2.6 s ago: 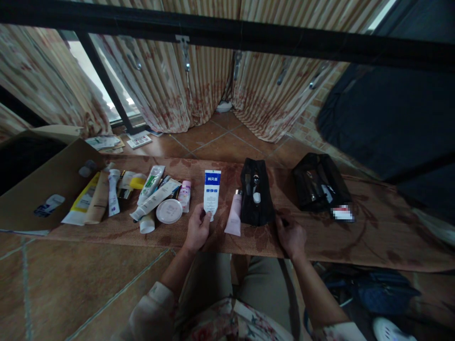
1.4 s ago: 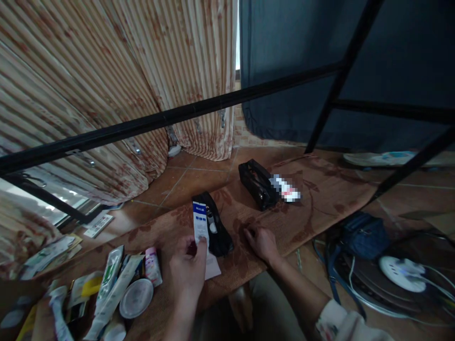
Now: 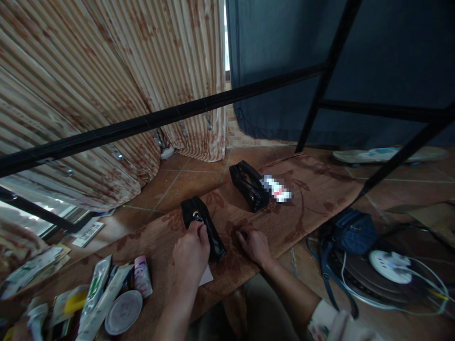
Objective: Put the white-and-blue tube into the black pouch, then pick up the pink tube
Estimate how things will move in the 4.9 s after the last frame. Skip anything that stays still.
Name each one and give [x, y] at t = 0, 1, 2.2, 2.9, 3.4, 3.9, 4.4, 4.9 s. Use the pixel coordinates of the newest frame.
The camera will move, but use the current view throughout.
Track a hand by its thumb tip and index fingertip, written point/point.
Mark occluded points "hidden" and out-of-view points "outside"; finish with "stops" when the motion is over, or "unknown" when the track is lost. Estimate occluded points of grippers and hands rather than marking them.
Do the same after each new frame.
pink tube with silver cap: [206, 275] [192, 252] [170, 264] [170, 263] [169, 263] [169, 264] stops
left hand: [202, 229]/[202, 230] [198, 268]/[193, 265] [178, 269]/[182, 267] [177, 268]/[182, 266] [183, 269]/[183, 268] [182, 269]/[183, 267] [175, 268]/[181, 267] [163, 272]/[179, 269]

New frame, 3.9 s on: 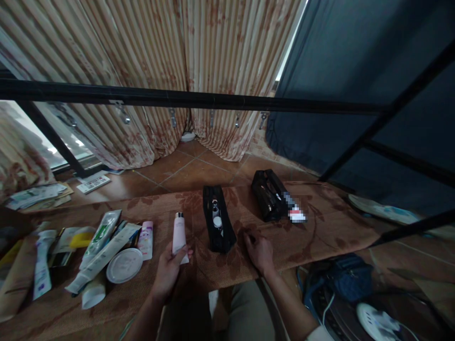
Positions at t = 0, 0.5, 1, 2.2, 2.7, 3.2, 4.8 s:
pink tube with silver cap: [179, 237] [180, 238] [177, 239] [183, 245] [185, 245] [184, 245] [178, 251]
left hand: [189, 246]/[187, 245] [183, 242]/[185, 244] [171, 242]/[184, 244] [196, 255]/[189, 246] [196, 256]/[191, 246] [195, 257]/[190, 245] [173, 274]/[169, 263]

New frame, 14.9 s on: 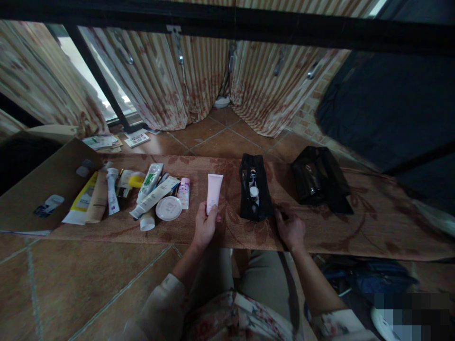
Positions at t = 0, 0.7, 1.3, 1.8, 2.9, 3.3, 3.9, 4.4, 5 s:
pink tube with silver cap: [213, 194] [214, 196] [216, 196] [223, 201] [225, 204] stops
left hand: [216, 206]/[214, 206] [211, 204]/[214, 206] [215, 205]/[215, 205] [223, 212]/[214, 203] [225, 213]/[221, 204] stops

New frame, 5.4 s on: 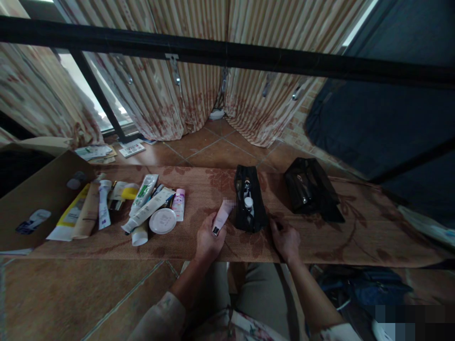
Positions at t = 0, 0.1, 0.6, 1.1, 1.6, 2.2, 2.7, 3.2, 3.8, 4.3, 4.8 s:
pink tube with silver cap: [223, 216] [221, 215] [210, 212] [212, 213] [212, 212] [213, 211] stops
left hand: [223, 226]/[217, 214] [222, 225]/[217, 214] [213, 221]/[206, 212] [215, 222]/[208, 211] stops

